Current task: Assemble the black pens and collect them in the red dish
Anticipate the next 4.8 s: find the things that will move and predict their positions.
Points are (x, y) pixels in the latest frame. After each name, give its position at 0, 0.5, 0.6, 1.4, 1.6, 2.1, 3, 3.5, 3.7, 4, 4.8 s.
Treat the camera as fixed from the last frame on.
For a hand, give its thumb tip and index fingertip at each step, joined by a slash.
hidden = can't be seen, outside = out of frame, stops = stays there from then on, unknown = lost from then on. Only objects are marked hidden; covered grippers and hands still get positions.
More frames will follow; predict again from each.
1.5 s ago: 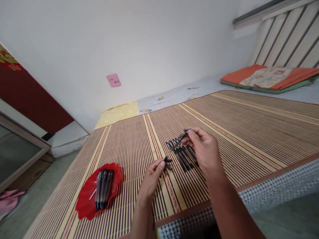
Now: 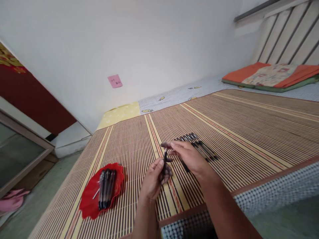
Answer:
black pen barrel: (163, 167) (165, 167) (164, 167) (165, 167) (165, 167) (166, 168) (168, 168) (169, 170) (149, 160) (147, 163) (145, 165)
clear and black pen cap: hidden hidden hidden hidden hidden hidden hidden hidden (169, 146) (169, 146) (164, 163)
left hand: (165, 159)/(170, 161) (166, 161)/(171, 161) (166, 161)/(171, 161) (167, 161)/(172, 161) (166, 160)/(172, 161) (166, 161)/(172, 161) (169, 163)/(173, 161) (171, 163)/(170, 164) (152, 157)/(151, 158) (149, 157)/(147, 157) (147, 159)/(146, 159)
right hand: (169, 144)/(162, 144) (165, 147)/(166, 149) (167, 143)/(165, 146) (168, 143)/(167, 147) (167, 148)/(165, 148) (167, 148)/(167, 150) (168, 148)/(168, 152) (168, 149)/(170, 153) (177, 146)/(174, 143) (170, 154)/(170, 149) (166, 156)/(165, 155)

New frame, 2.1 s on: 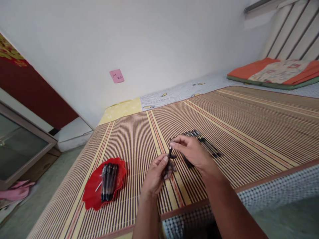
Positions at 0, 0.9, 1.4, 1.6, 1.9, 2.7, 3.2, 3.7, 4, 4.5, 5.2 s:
black pen barrel: (168, 163) (170, 163) (171, 165) (151, 155) (149, 158) (147, 160) (149, 159) (156, 159) (157, 159) (158, 158) (160, 159)
clear and black pen cap: hidden hidden hidden (171, 142) (171, 142) (165, 159) (162, 161) (167, 138) (162, 143) (161, 147) (162, 150)
left hand: (169, 156)/(175, 157) (171, 159)/(175, 156) (173, 159)/(173, 160) (154, 153)/(153, 153) (151, 152)/(149, 153) (149, 154)/(148, 154) (150, 154)/(150, 153) (159, 156)/(159, 155) (160, 157)/(160, 155) stops
right hand: (170, 144)/(169, 145) (170, 144)/(171, 148) (171, 144)/(172, 149) (180, 142)/(176, 139) (172, 150)/(171, 145) (168, 152)/(167, 151) (163, 164)/(163, 161) (166, 138)/(167, 137) (163, 144)/(162, 142) (161, 149)/(161, 149) (161, 143)/(162, 147)

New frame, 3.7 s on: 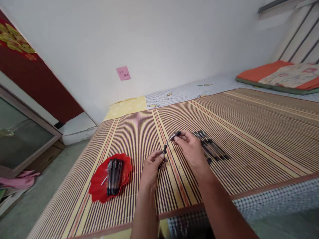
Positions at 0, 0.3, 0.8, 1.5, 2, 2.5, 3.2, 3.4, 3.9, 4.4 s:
black pen barrel: (162, 157) (164, 157) (165, 156) (167, 157) (164, 156) (112, 165) (111, 175) hidden hidden hidden
clear and black pen cap: (175, 136) (170, 141) (169, 146) (170, 149) (166, 147) (113, 157) hidden hidden hidden hidden
black pen barrel: (190, 158) (190, 158) (190, 158) (190, 158) (190, 158) (190, 158) (190, 158) (190, 158) (191, 158) (178, 157)
left hand: (166, 154)/(165, 153) (168, 155)/(166, 153) (168, 157)/(165, 153) (168, 157)/(167, 151) (168, 155)/(163, 151) (112, 167)/(112, 167) (101, 164)/(103, 162) (115, 157)/(114, 156) (138, 153)/(135, 153) (153, 152)/(152, 154)
right hand: (174, 137)/(175, 135) (171, 142)/(170, 140) (169, 147)/(168, 147) (169, 141)/(169, 146) (167, 141)/(165, 145) (168, 145)/(167, 145) (184, 135)/(183, 136) (198, 133)/(194, 133) (192, 156)/(192, 158) (189, 152)/(189, 155)

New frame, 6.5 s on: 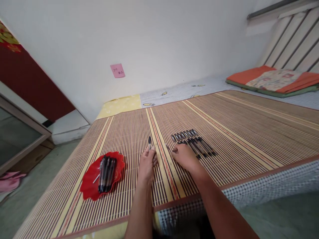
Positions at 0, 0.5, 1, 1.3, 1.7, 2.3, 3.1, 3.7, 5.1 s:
black pen barrel: (150, 149) (155, 150) (158, 151) (159, 151) (158, 151) (165, 155) stops
thin pen refill: (170, 149) (165, 142) (170, 145) (171, 145) (171, 145) (184, 134) (183, 138) (170, 142) hidden
left hand: (157, 146)/(154, 152) (165, 151)/(163, 152) (168, 154)/(166, 155) (169, 154)/(166, 156) (167, 152)/(166, 154) (169, 153)/(175, 155) (172, 157)/(173, 161) (165, 152)/(170, 152) (167, 152)/(172, 154)
right hand: (173, 154)/(174, 156) (165, 145)/(166, 147) (174, 135)/(173, 135) (174, 135)/(173, 136) (174, 134)/(174, 137) (200, 121)/(200, 125) (195, 124)/(194, 125) (172, 138)/(168, 138) (174, 137)/(170, 136)

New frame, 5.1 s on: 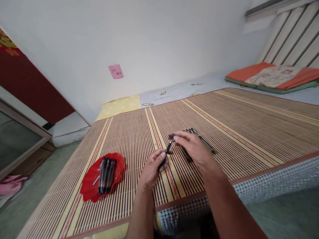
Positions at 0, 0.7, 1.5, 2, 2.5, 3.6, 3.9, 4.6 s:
black pen barrel: (164, 157) (164, 157) (164, 157) (164, 157) (164, 157) (154, 154) (151, 154) (154, 154)
clear and black pen cap: hidden hidden hidden hidden hidden (172, 138) (169, 147) (166, 143)
left hand: (166, 152)/(171, 153) (166, 152)/(171, 153) (166, 152)/(171, 153) (166, 152)/(172, 153) (166, 152)/(172, 152) (157, 148)/(155, 149) (154, 148)/(152, 149) (157, 149)/(157, 149)
right hand: (173, 137)/(169, 136) (172, 139)/(169, 138) (173, 136)/(171, 140) (172, 137)/(171, 141) (170, 139)/(169, 141) (173, 146)/(172, 142) (170, 146)/(170, 145) (165, 147)/(164, 144)

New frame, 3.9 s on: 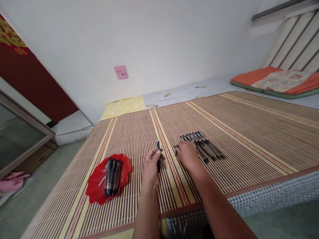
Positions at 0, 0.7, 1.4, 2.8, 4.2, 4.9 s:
black pen barrel: (159, 156) (161, 157) (168, 155) hidden hidden hidden
clear and black pen cap: (175, 150) (173, 146) (175, 139) hidden hidden hidden
black pen barrel: hidden hidden hidden hidden (191, 154) (178, 156)
left hand: (162, 150)/(160, 151) (166, 152)/(164, 152) (173, 154)/(172, 154) unknown
right hand: (176, 148)/(176, 148) (172, 150)/(171, 147) (172, 142)/(174, 141) (167, 150)/(167, 152) (191, 151)/(189, 151) (183, 159)/(183, 160)

